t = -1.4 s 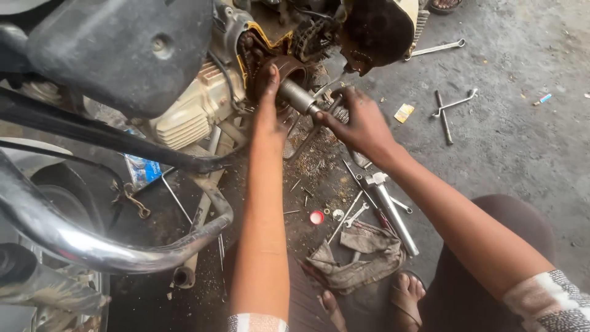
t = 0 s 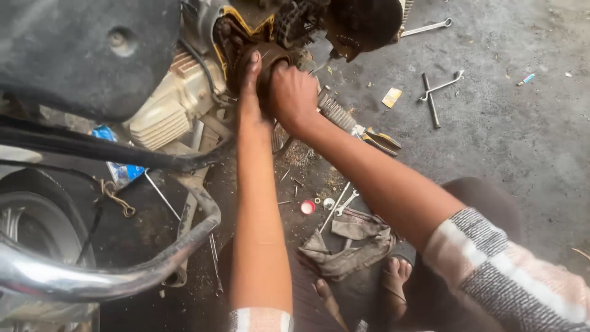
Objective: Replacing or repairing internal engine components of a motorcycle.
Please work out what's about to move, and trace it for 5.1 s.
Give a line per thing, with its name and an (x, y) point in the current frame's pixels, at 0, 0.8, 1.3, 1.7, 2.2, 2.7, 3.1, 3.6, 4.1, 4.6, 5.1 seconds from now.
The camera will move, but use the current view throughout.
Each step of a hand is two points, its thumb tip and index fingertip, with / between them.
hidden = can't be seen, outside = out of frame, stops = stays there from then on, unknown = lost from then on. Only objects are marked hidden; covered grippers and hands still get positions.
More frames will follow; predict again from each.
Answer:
steel hammer: (379, 197) (379, 197) (379, 197) (369, 190) (378, 178) (384, 115) (406, 114) (388, 127) (404, 93) (382, 132) (368, 119)
left hand: (253, 60)/(261, 52) (244, 57)/(258, 56) (299, 110)/(304, 122) (301, 112)/(301, 128) (297, 94)/(298, 128) (296, 87)/(302, 126) (299, 85)/(293, 123) (303, 95)/(295, 129) (296, 88)/(281, 125) (291, 81)/(278, 127) (287, 80)/(279, 130)
right hand: (271, 86)/(281, 83) (260, 90)/(275, 74) (336, 86)/(335, 73) (363, 208)/(386, 200) (366, 192)/(380, 203) (354, 128)/(360, 141) (383, 139)/(389, 145) (368, 138)/(375, 147) (388, 123)/(398, 116) (366, 156)/(370, 159) (410, 114)/(395, 113)

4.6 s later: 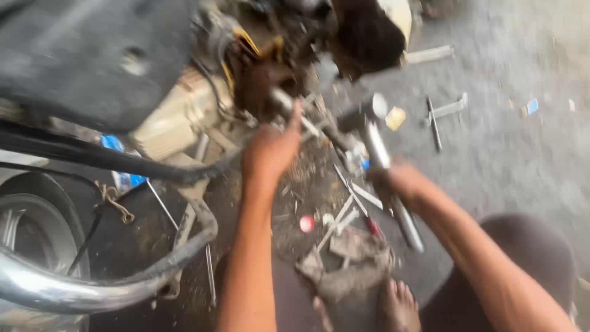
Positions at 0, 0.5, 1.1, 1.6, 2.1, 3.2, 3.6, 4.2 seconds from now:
steel hammer: (384, 163) (370, 152) (465, 106) (351, 172) (389, 145) (472, 97) (298, 264) (336, 213)
steel socket tool with T-handle: (293, 111) (287, 117) (280, 115) (279, 119) (283, 117) (295, 112) hidden hidden
left hand: (297, 113)/(282, 155) (292, 112)/(283, 158) (291, 119)/(279, 149) (285, 122)/(279, 135) (292, 130)/(281, 152) (260, 112)/(276, 121) (339, 99)/(331, 122) (241, 89)/(249, 113)
right hand: (368, 184)/(373, 188) (412, 147)/(397, 145) (421, 126)/(424, 136) (337, 183)/(343, 185) (366, 158)/(368, 158) (421, 114)/(419, 127) (315, 238)/(312, 237) (340, 221)/(346, 222)

